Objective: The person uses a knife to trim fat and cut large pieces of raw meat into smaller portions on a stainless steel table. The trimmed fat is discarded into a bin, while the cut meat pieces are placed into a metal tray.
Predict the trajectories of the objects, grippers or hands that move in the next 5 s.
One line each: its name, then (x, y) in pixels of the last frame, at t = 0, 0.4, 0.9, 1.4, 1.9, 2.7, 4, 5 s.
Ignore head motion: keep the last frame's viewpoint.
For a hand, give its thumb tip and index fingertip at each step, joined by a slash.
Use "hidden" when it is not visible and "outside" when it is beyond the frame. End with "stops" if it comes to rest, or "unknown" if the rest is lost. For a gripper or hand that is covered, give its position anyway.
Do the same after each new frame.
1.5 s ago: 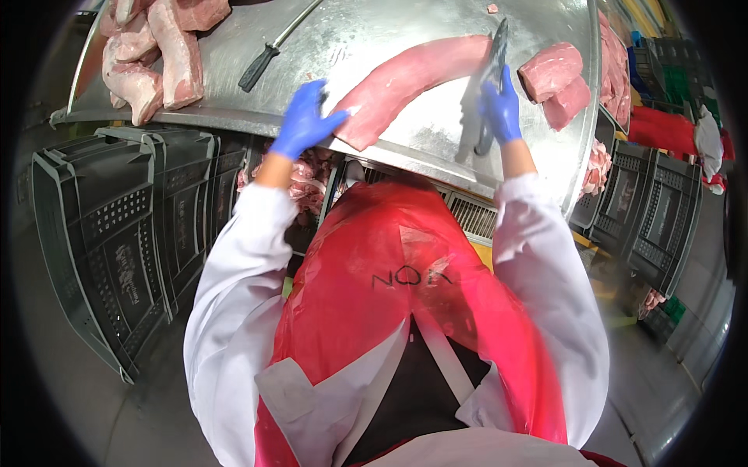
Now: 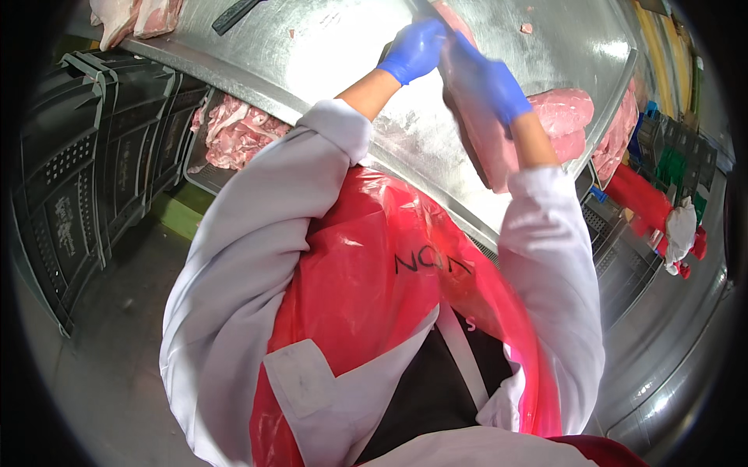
large black-handled knife: (450, 41) (477, 61) (468, 67) (479, 158) (495, 143) (472, 115) (514, 244) (521, 245)
long lean pork loin: (473, 105) (480, 112) (480, 114) (469, 99) (469, 99) (466, 107) (518, 147) hidden
thin pink meat trimming: hidden hidden hidden (417, 73) (250, 131) hidden hidden hidden
left hand: (440, 37)/(438, 35) (451, 36)/(449, 32) (448, 35)/(445, 32) (395, 55)/(390, 50) (215, 159)/(211, 156) (445, 108)/(450, 84) (498, 149)/(520, 123) (651, 139)/(653, 108)
right hand: (467, 74)/(461, 39) (481, 82)/(464, 46) (480, 88)/(461, 55) (499, 181)/(487, 147) (483, 162)/(493, 151) (460, 147)/(490, 121) (494, 262)/(517, 253) (501, 260)/(520, 254)

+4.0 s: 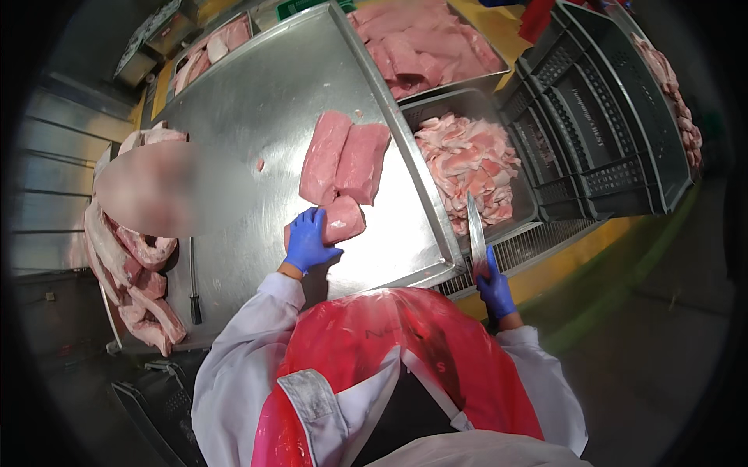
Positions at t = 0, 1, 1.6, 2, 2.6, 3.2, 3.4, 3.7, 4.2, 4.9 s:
large black-handled knife: (478, 243) (490, 232) (467, 218) (409, 182) (386, 180) (368, 194) (372, 196) (362, 189) (356, 185) (337, 189)
fat-covered pork loin: hidden hidden hidden hidden hidden (131, 178) (138, 171) (143, 177) (218, 237) (215, 245)
thick lean pork portion: (325, 156) (325, 156) (330, 149) (345, 137) (356, 136) stops
lean pork portion: (362, 162) (362, 162) (362, 162) (380, 148) hidden hidden hidden (393, 146) stops
black-handled honing steel: (193, 286) (193, 286) (193, 286) (193, 286) (194, 296) hidden hidden hidden (175, 302) (175, 302)
left hand: (338, 234)/(321, 206) (366, 31)/(339, 22) (341, 172)/(312, 142) (382, 160)/(347, 136) (205, 304)/(201, 305) (142, 182)/(133, 182) (150, 171)/(151, 173) (158, 187)/(163, 185) (233, 241)/(205, 229) (213, 230)/(201, 221)
right hand: (480, 276)/(490, 245) (487, 266)/(502, 237) (474, 250)/(482, 216) (408, 203)/(422, 167) (374, 187)/(394, 163) (356, 201)/(379, 177) (360, 207)/(384, 183) (351, 204)/(373, 183) (344, 208)/(368, 183) (329, 218)/(338, 197)

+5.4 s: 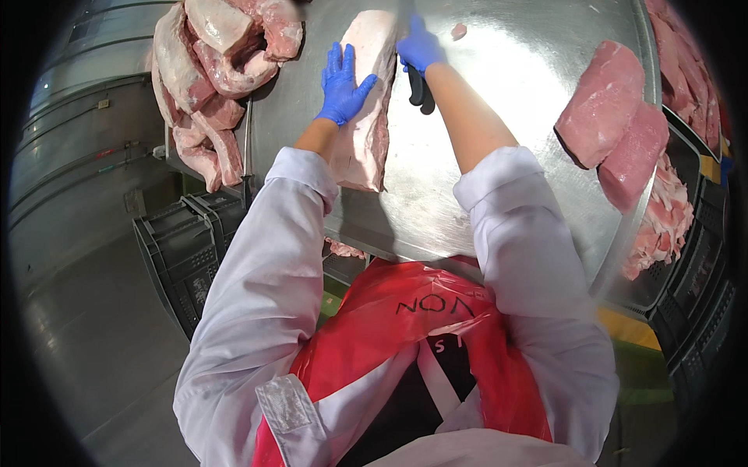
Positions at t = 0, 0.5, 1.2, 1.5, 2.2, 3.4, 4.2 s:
large black-handled knife: (409, 29) (406, 65) (398, 170) (457, 245) (534, 185) (355, 203) (379, 122)
fat-covered pork loin: (366, 103) (369, 108) (381, 114) (387, 106) (377, 118) (322, 160) (322, 160)
left hand: (376, 80)/(346, 47) (377, 80)/(350, 47) (384, 84)/(359, 51) (401, 90)/(361, 54) (373, 78)/(363, 73) (246, 84)/(258, 67) (272, 225)/(265, 211)
right hand: (402, 48)/(416, 17) (394, 73)/(404, 38) (401, 194)/(408, 152) (465, 290)/(479, 248) (529, 214)/(551, 166) (365, 218)/(352, 178) (391, 147)/(380, 102)

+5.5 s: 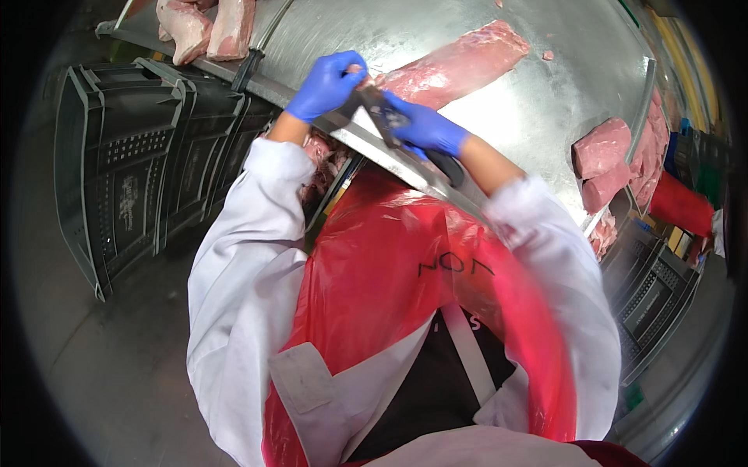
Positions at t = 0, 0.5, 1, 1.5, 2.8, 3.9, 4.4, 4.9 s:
large black-handled knife: (388, 123) (526, 37) (508, 44) (514, 116) (501, 84) (466, 103) (437, 110) (400, 120)
fat-covered pork loin: (450, 70) (450, 70) (445, 70) (449, 81) (456, 89) (425, 82) stops
long strip of pink membrane: hidden hidden hidden hidden (499, 44) (455, 26) (433, 24) hidden
left hand: (361, 71)/(360, 73) (317, 130)/(308, 97) (422, 110)/(428, 75) (416, 107)/(417, 80) (504, 46)/(492, 44) outside outside unknown
right hand: (397, 136)/(386, 97) (520, 57)/(532, 35) (508, 74)/(517, 47) (524, 140)/(528, 103) (511, 101)/(496, 64) (490, 126)/(465, 87) (457, 135)/(437, 95) (414, 135)/(399, 95)

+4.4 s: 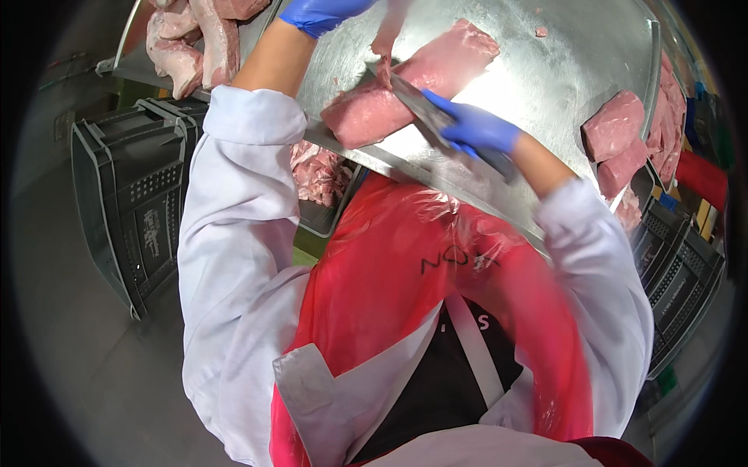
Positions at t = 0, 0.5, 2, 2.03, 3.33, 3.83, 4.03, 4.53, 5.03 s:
large black-handled knife: (425, 111) (389, 127) (451, 87) (467, 87) (578, 178) (573, 167) (558, 172) (543, 137) (508, 92)
fat-covered pork loin: (411, 84) (411, 84) (411, 84) (411, 84) (467, 91) (490, 93) (485, 90) (482, 74) (468, 72)
right hand: (449, 134)/(425, 94) (406, 140)/(385, 100) (461, 110)/(465, 69) (472, 111)/(482, 71) (560, 202)/(586, 184) (555, 187)/(580, 172) (548, 178)/(572, 163) (533, 131)/(562, 127) (505, 93)/(540, 94)

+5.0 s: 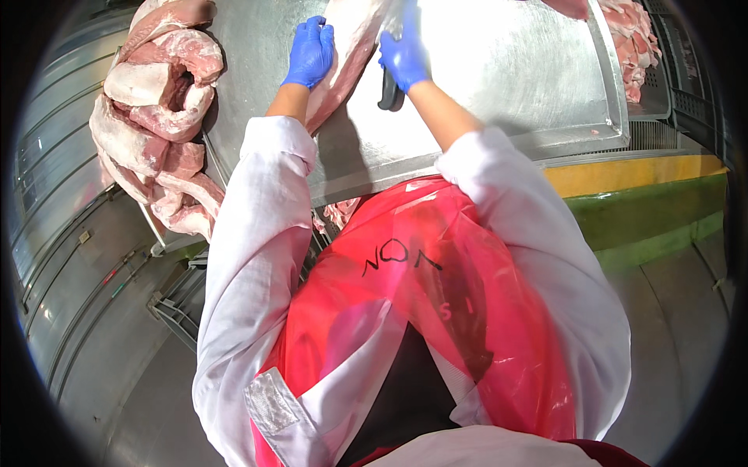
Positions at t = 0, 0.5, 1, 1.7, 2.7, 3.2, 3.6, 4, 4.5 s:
large black-handled knife: (394, 29) (394, 29) (392, 40) (530, 18) (401, 22) (406, 28) (406, 48) (389, 46) (365, 88)
fat-covered pork loin: (341, 56) (345, 59) (348, 54) (329, 57) (341, 54) (344, 57) (329, 65) (332, 72) (332, 72)
long strip of white fat: hidden hidden hidden hidden outside (338, 2) (333, 16) (328, 30) (309, 41)
left hand: (331, 27)/(325, 17) (334, 20)/(331, 11) (334, 24)/(332, 15) (403, 12)/(396, 4) outside outside outside outside outside
right hand: (392, 33)/outside (383, 31)/(395, 6) (386, 46)/(399, 4) (523, 51)/(539, 13) (401, 26)/outside (413, 38)/(384, 5) (390, 43)/(372, 18) (398, 69)/(388, 52) (365, 99)/(350, 80)

